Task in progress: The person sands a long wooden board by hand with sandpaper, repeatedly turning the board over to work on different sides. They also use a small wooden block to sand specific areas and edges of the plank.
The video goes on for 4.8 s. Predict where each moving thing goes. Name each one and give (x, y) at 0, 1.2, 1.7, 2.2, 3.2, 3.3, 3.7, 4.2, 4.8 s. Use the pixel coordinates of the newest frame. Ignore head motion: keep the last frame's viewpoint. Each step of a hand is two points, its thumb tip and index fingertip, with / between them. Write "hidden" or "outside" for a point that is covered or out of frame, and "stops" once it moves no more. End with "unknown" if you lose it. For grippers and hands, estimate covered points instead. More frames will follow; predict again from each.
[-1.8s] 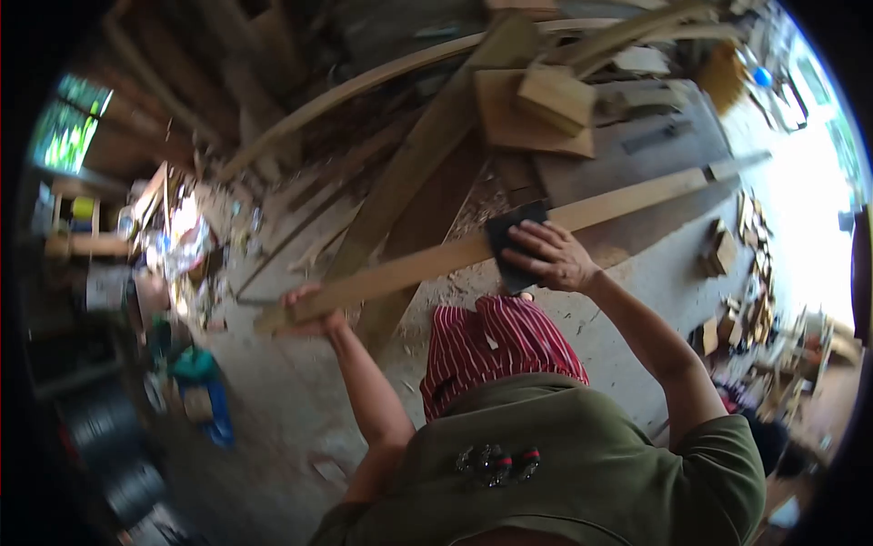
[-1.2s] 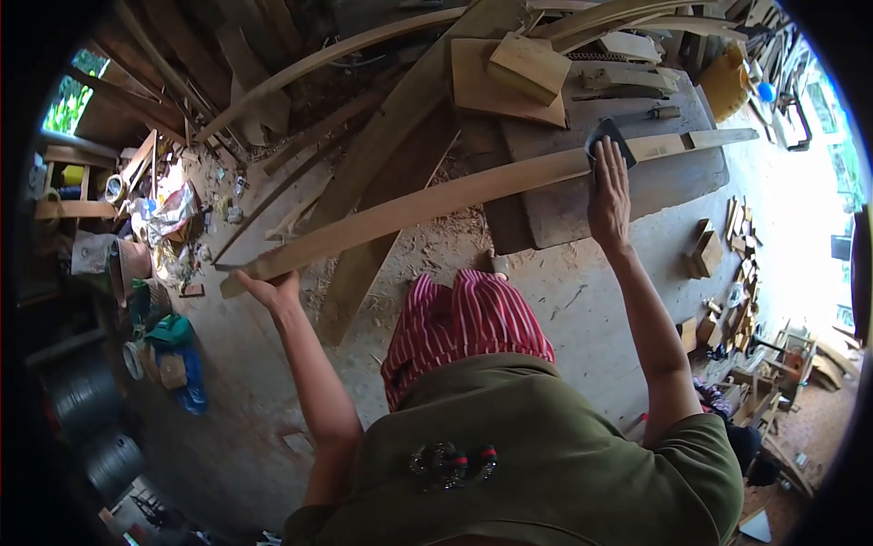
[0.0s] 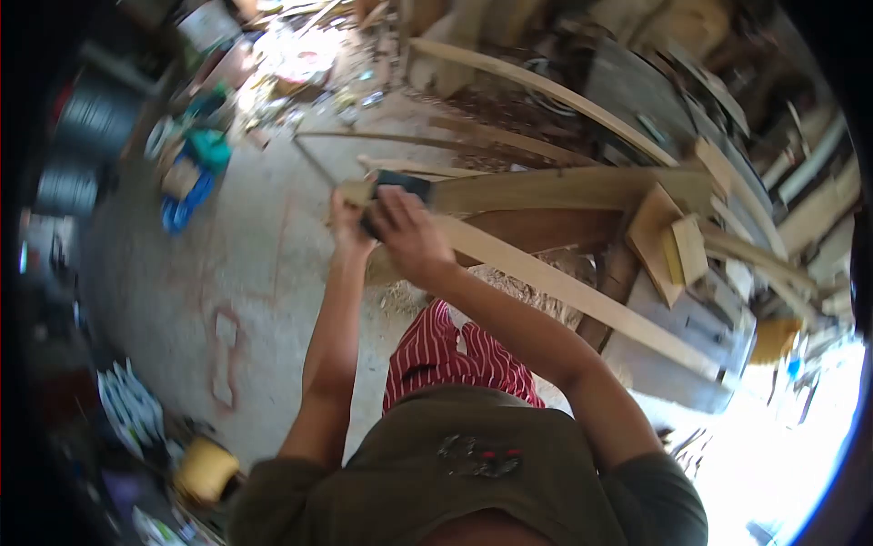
long curved notched wooden board: (559, 287) (634, 329) (652, 332) (682, 350) (722, 373) (721, 373) (719, 373) (711, 369) (688, 353)
black sandpaper: (397, 194) (693, 344) (726, 367) (745, 385) (757, 392) (747, 383) (762, 389) (757, 386) (758, 382)
left hand: (332, 187)/(360, 177) (490, 227)/(500, 238) (511, 229)/(508, 239) (558, 251)/(509, 242) (709, 376)/(716, 360) (709, 377)/(716, 360) (708, 376)/(717, 361) (703, 373)/(711, 356) (656, 319)/(635, 338)
right hand: (391, 241)/(379, 201) (671, 358)/(686, 340) (708, 371)/(721, 358) (727, 394)/(739, 386) (744, 393)/(756, 382) (736, 394)/(749, 379) (752, 390)/(761, 381) (750, 395)/(758, 384) (761, 379)/(758, 378)

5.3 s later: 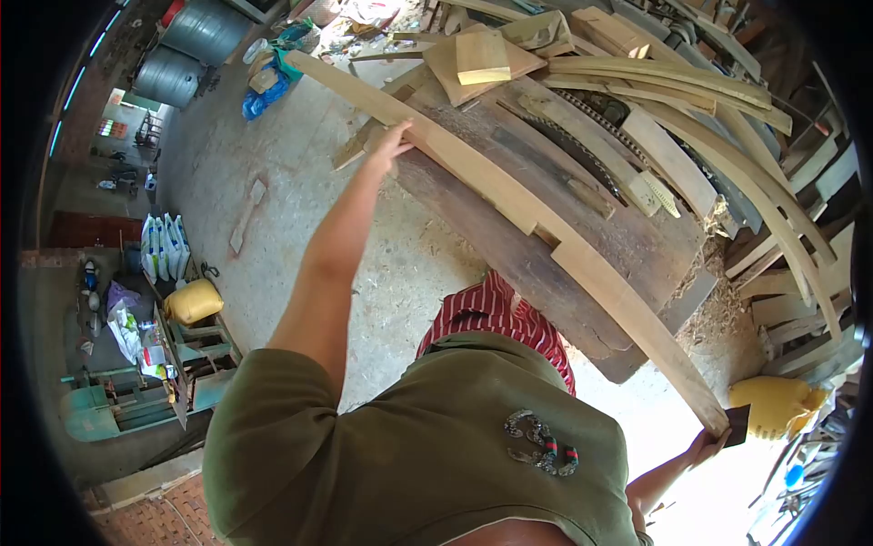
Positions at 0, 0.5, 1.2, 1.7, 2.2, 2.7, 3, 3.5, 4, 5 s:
long curved notched wooden board: (535, 214) (544, 221) (562, 244) (559, 243) (558, 244) (549, 238) (553, 239) (549, 227) (546, 236) (562, 254)
black sandpaper: (735, 426) (743, 419) (710, 365) (727, 392) (733, 417) (725, 409) (711, 374) (655, 303) (657, 336) (703, 392)
left hand: (409, 122)/(401, 122) (479, 142)/(476, 136) (518, 148)/(497, 161) (510, 145)/(493, 150) (510, 142)/(493, 149) (507, 143)/(489, 150) (510, 144)/(494, 151) (514, 146)/(500, 159) (515, 148)/(500, 162) (541, 178)/(526, 194)
right hand: (731, 431)/(727, 419) (734, 423)/(744, 409) (684, 380)/(703, 359) (708, 395)/(724, 380) (730, 419)/(732, 411) (716, 419)/(726, 405) (694, 386)/(707, 365) (632, 320)/(643, 298) (636, 342)/(641, 326) (680, 386)/(699, 377)

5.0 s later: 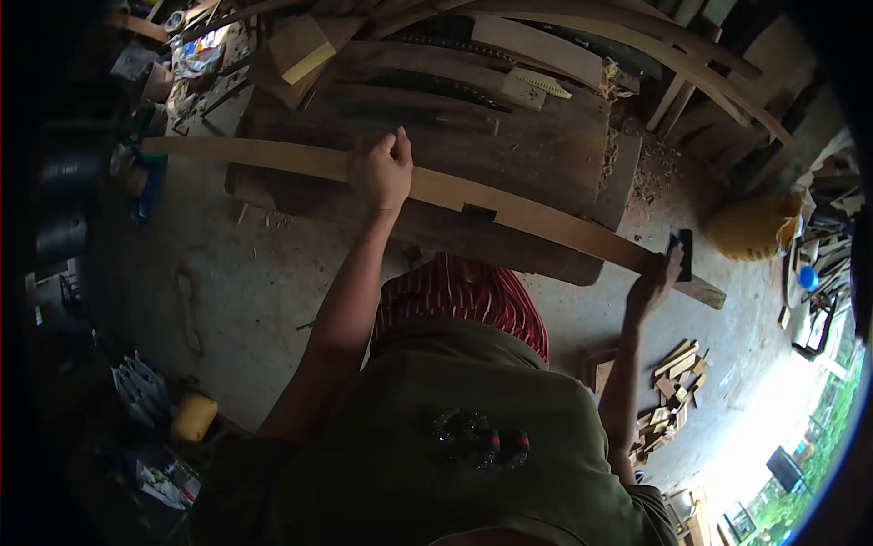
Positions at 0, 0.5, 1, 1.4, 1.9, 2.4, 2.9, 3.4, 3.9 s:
long curved notched wooden board: (464, 194) (498, 191) (456, 179) (430, 177) (372, 171) (335, 161) (301, 164) (340, 168) (306, 164)
black sandpaper: (681, 254) (692, 241) (622, 202) (627, 212) (542, 178) (556, 181) (335, 135) (245, 152) (204, 151)
left hand: (404, 131)/(397, 155) (472, 167)/(466, 159) (324, 181)/(312, 146) (326, 181)/(311, 147) (311, 170)/(292, 138) (155, 190)/(162, 201) (154, 162)/(170, 161) (157, 161)/(170, 159) (169, 153)/(175, 147)
right hand: (654, 259)/(670, 241) (670, 232)/(680, 215) (595, 220)/(607, 190) (596, 215)/(607, 186) (525, 205)/(524, 171) (530, 196)/(546, 172) (333, 165)/(331, 135) (251, 188)/(240, 158) (207, 180)/(198, 155)

